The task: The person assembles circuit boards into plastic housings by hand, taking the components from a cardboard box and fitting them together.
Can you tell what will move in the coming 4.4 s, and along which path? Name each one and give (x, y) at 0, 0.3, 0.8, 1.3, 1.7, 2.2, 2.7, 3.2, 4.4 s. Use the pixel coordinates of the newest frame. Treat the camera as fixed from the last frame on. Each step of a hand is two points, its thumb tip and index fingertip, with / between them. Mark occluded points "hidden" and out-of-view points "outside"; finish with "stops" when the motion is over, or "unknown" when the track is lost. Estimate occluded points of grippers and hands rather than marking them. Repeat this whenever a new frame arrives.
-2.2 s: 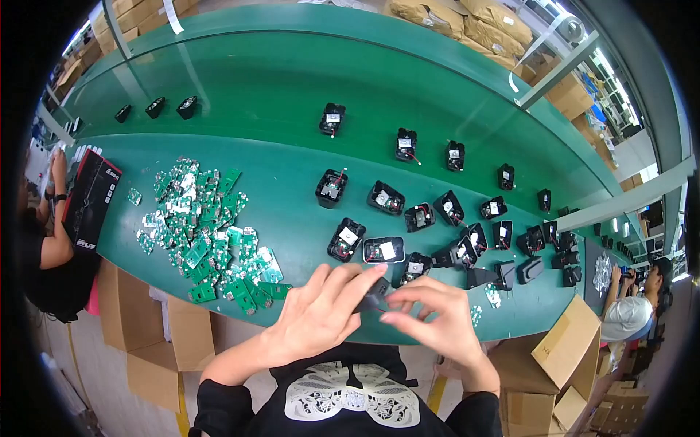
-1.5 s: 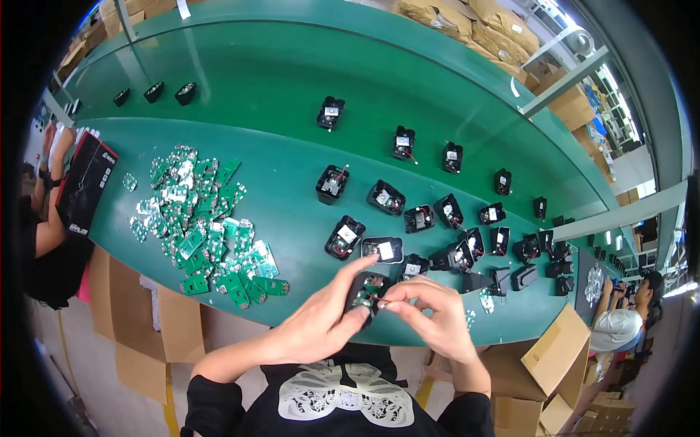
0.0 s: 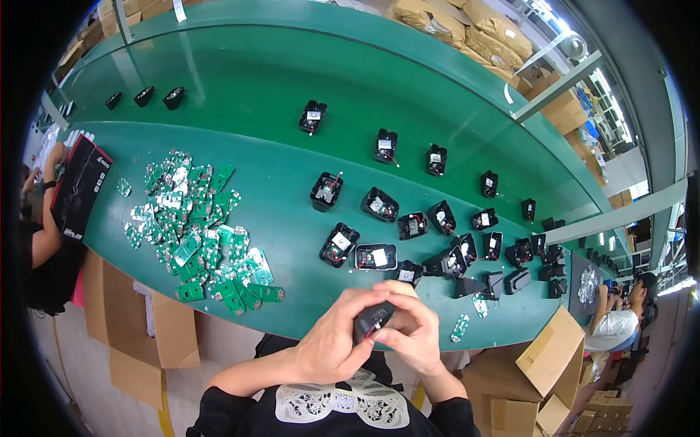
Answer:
black plastic housing: (373, 320) (376, 333) (367, 316) (370, 322) (365, 315) (358, 314) (361, 321) (337, 311) (209, 92)
black plastic housing: (313, 116) (313, 116) (313, 116) (313, 116) (313, 116) (313, 116) (313, 116) (313, 116) (270, 112)
green circuit board: hidden hidden (372, 313) (375, 324) hidden hidden hidden (339, 312) (209, 89)
left hand: (375, 333)/(377, 288) (374, 345)/(384, 306) (364, 340)/(364, 269) (368, 340)/(370, 277) (370, 326)/(357, 274) (361, 324)/(355, 270) (359, 333)/(359, 286) (342, 328)/(332, 266) (282, 114)/(309, 109)
right hand: (373, 336)/(380, 293) (373, 342)/(376, 308) (378, 330)/(370, 319) (377, 324)/(386, 312) (366, 320)/(385, 310) (376, 309)/(381, 304) (370, 321)/(373, 312) (374, 324)/(358, 305) (245, 254)/(243, 240)

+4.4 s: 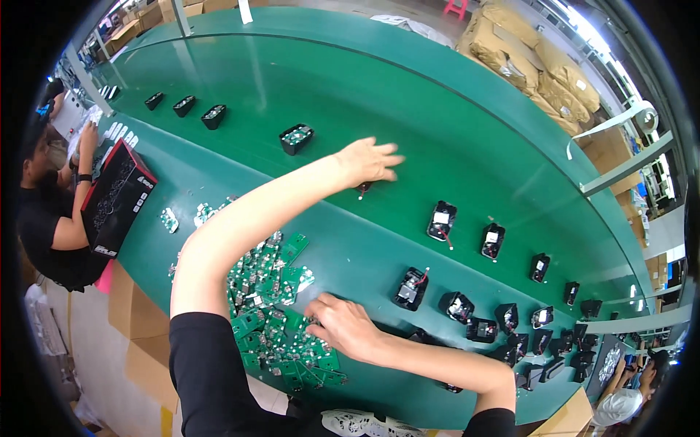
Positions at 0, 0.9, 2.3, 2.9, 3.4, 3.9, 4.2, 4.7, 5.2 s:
black plastic housing: (364, 181) (437, 436) outside outside outside outside outside outside outside
green circuit board: hidden (450, 391) (419, 412) (423, 409) (421, 394) (421, 398) (422, 400) (422, 403) (431, 409)
left hand: (367, 169)/(398, 169) (402, 393)/(403, 368) (410, 422)/(429, 368) (420, 417)/(433, 382) (418, 402)/(433, 373) (408, 406)/(439, 389) (416, 413)/(443, 401) (413, 413)/(428, 369) (417, 424)/(440, 380)
right hand: (313, 326)/(311, 311) (463, 393)/(464, 372) (440, 406)/(443, 397) (433, 407)/(443, 385) (419, 405)/(430, 378) (447, 409)/(434, 409) (423, 423)/(426, 416) (435, 413)/(438, 410) (431, 412)/(440, 414)

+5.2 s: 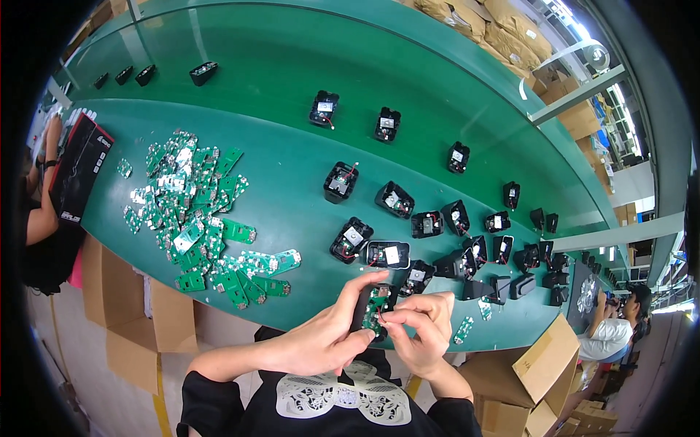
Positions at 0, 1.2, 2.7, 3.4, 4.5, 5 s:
left hand: (364, 330)/(379, 272) (378, 334)/(389, 282) (371, 334)/(373, 266) (366, 339)/(368, 270) (364, 340)/(377, 288) (361, 339)/(371, 285)
right hand: (380, 318)/(388, 314) (383, 328)/(387, 287) (384, 323)/(404, 306) (377, 314)/(388, 305) (380, 327)/(382, 315) (383, 325)/(380, 316)

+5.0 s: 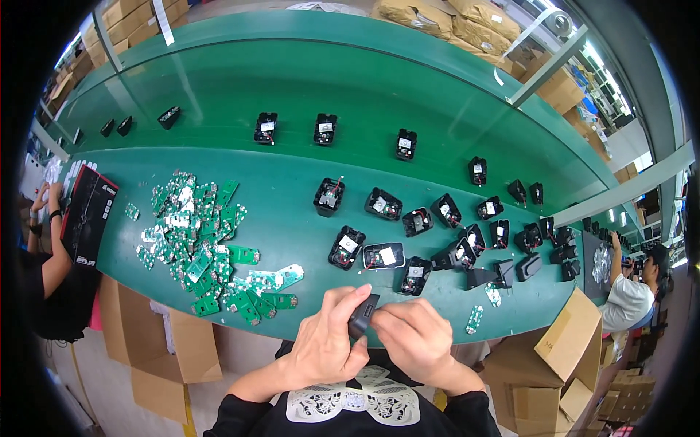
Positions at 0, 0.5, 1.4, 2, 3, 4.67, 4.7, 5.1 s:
black plastic housing: (364, 316) (356, 320) (341, 308) (292, 276) (211, 113) (178, 110) stops
black plastic housing: (266, 128) (266, 128) (266, 128) (266, 128) (266, 128) (342, 285) (344, 286) (347, 287)
green circuit board: hidden hidden (340, 309) (292, 278) (215, 110) (177, 107) stops
green circuit board: hidden hidden hidden hidden hidden (362, 268) (366, 272) (369, 282)
left hand: (364, 336)/(360, 282) (361, 338)/(350, 289) (348, 331)/(346, 266) (333, 314)/(321, 256) (212, 109)/(213, 110) (359, 296)/(349, 250) (363, 298)/(351, 251) (366, 304)/(353, 247)
right hand: (384, 321)/(376, 311) (366, 321)/(372, 314) (384, 317)/(374, 306) (357, 300)/(339, 284) (293, 241)/(288, 233) (380, 284)/(394, 284) (381, 291)/(394, 292) (379, 310)/(388, 305)

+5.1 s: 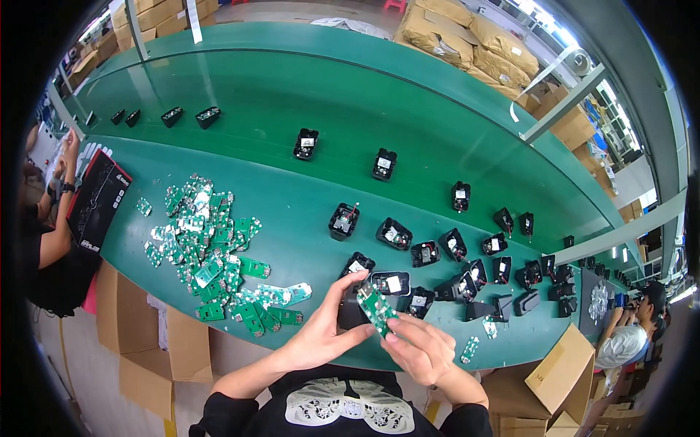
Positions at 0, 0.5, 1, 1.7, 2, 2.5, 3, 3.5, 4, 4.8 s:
black plastic housing: (353, 309) (357, 314) (311, 230) (294, 144) (300, 226) (309, 284) (358, 336) (368, 336) (369, 339) (375, 335)
black plastic housing: (306, 144) (306, 144) (306, 144) (283, 158) (284, 241) (302, 234) stops
black plastic housing: (384, 164) (384, 164) (384, 164) (373, 237) (359, 311) stops
green circuit board: (376, 308) (367, 313) (309, 219) (297, 143) (305, 226) (310, 272) (365, 336) (375, 332) (375, 338) (388, 335)
left hand: (370, 328)/(364, 273) (360, 328)/(373, 278) (322, 221)/(327, 205) (299, 152)/(298, 134) (300, 239)/(310, 220) (326, 278)/(328, 242) (366, 351)/(376, 293) (359, 331)/(375, 303) (365, 348)/(375, 300) (371, 340)/(386, 299)
right hand: (383, 334)/(393, 331) (385, 339)/(383, 334) (381, 258)/(385, 237) (365, 258)/(361, 210) (352, 337)/(342, 299) (366, 340)/(368, 304) (376, 338)/(376, 311) (393, 320)/(387, 305) (387, 326)/(389, 308) (402, 319)/(404, 303)

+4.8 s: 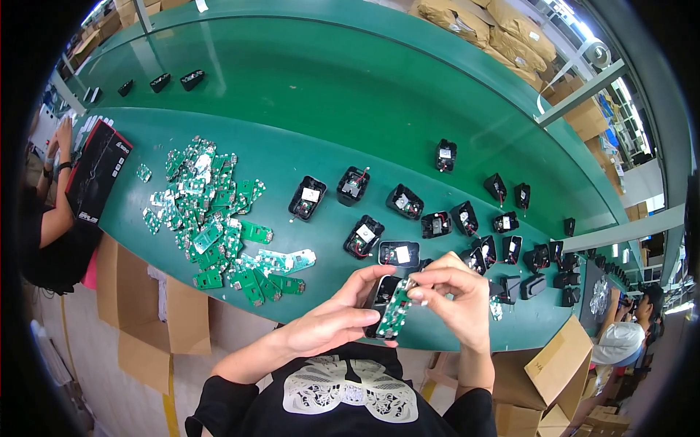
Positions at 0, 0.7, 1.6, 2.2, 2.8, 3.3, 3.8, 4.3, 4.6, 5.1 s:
black plastic housing: (384, 307) (377, 303) (379, 296) (382, 291) (390, 300) (385, 306) (387, 310) (380, 297) (384, 305) (384, 304)
green circuit board: (397, 308) (382, 302) (383, 295) (383, 289) (393, 300) (389, 305) (391, 315) (381, 298) (388, 307) hidden
left hand: (379, 312)/(396, 269) (375, 308)/(368, 262) (361, 301)/(397, 268) (375, 313)/(384, 248) (390, 328)/(388, 256) (384, 334)/(393, 268) (382, 329)/(396, 279) (379, 330)/(374, 255) (383, 338)/(385, 263) (380, 331)/(380, 266)
right hand: (413, 291)/(415, 274) (388, 311)/(387, 273) (378, 317)/(378, 313) (399, 304)/(397, 292) (397, 308)/(401, 296) (397, 324)/(399, 309) (392, 319)/(393, 273) (394, 317)/(421, 296) (398, 317)/(390, 315) (393, 309)/(395, 300)

